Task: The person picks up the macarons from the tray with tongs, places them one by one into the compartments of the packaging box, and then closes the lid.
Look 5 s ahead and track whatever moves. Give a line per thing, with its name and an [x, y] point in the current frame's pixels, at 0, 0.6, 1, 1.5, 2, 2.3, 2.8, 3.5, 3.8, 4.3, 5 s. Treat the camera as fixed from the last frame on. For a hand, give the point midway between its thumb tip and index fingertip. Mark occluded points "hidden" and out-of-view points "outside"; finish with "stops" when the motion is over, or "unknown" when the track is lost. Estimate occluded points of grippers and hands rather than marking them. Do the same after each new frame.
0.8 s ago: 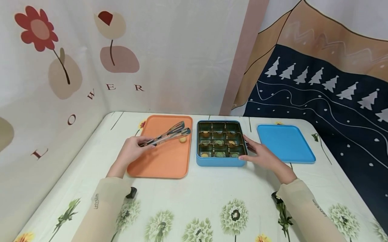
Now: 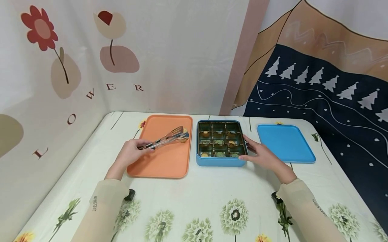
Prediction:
metal tongs: [164, 141] [164, 142] [164, 142] [164, 143] [164, 141] [164, 138] [165, 134] [172, 128] [177, 127] [185, 126] [194, 126]
yellow macaron: [183, 140] [183, 140] [183, 140] [182, 137] [182, 135] [182, 132] [183, 127] [190, 121] [195, 121] [204, 120] [212, 120]
left hand: [148, 148] [147, 149] [146, 150] [146, 150] [146, 149] [146, 146] [147, 143] [153, 137] [159, 135] [168, 135] [177, 134]

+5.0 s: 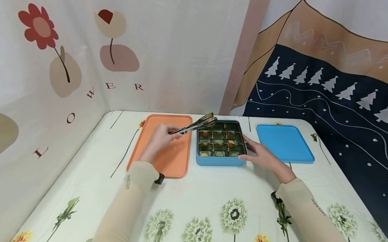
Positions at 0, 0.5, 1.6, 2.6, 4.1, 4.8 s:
metal tongs: [193, 126] [197, 128] [184, 125] [172, 129] [169, 134] [169, 134]
yellow macaron: [212, 120] [215, 122] [219, 132] stops
left hand: [176, 134] [180, 135] [169, 133] [156, 136] [153, 142] [154, 141]

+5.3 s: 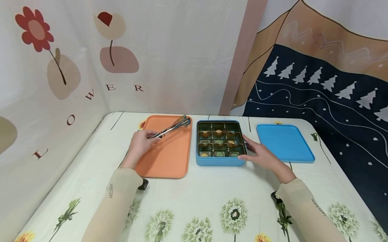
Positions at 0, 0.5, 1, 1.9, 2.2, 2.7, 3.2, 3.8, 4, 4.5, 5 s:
metal tongs: [170, 128] [173, 125] [179, 123] [199, 123] [206, 124] [213, 126] [210, 126] [185, 126] [174, 128] [146, 135] [136, 146]
yellow macaron: [185, 122] [188, 117] [195, 115] [215, 117] [222, 119] [229, 122] [230, 134] stops
left hand: [153, 137] [157, 133] [164, 131] [182, 131] [189, 131] [196, 132] [193, 131] [170, 133] [158, 135] [131, 144] [121, 155]

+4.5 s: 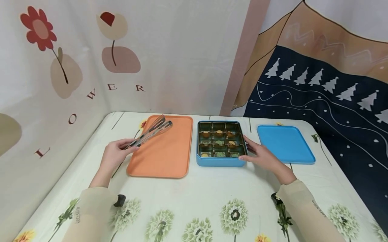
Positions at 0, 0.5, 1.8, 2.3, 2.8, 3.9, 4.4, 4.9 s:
metal tongs: [147, 135] [137, 145] [131, 153] stops
blue box lid: [286, 144] [286, 144] [286, 144] [286, 144] [285, 144] [290, 150] [293, 148] [273, 130]
left hand: [132, 144] [122, 154] [195, 125] [264, 138] [266, 153] [265, 155] [265, 149] [239, 134]
right hand: [236, 145] [236, 145] [272, 132] [303, 139] [306, 145] unknown

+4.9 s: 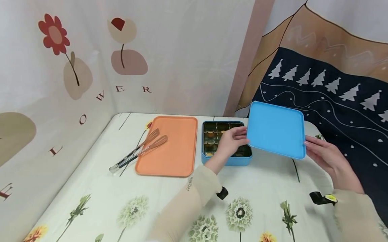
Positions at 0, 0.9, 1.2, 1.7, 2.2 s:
blue box lid: [276, 130] [240, 122] [235, 127] [226, 136] hidden
left hand: [243, 133] [201, 124] [197, 123] [198, 127] unknown
right hand: [299, 140] [260, 124] [253, 123] [245, 131] unknown

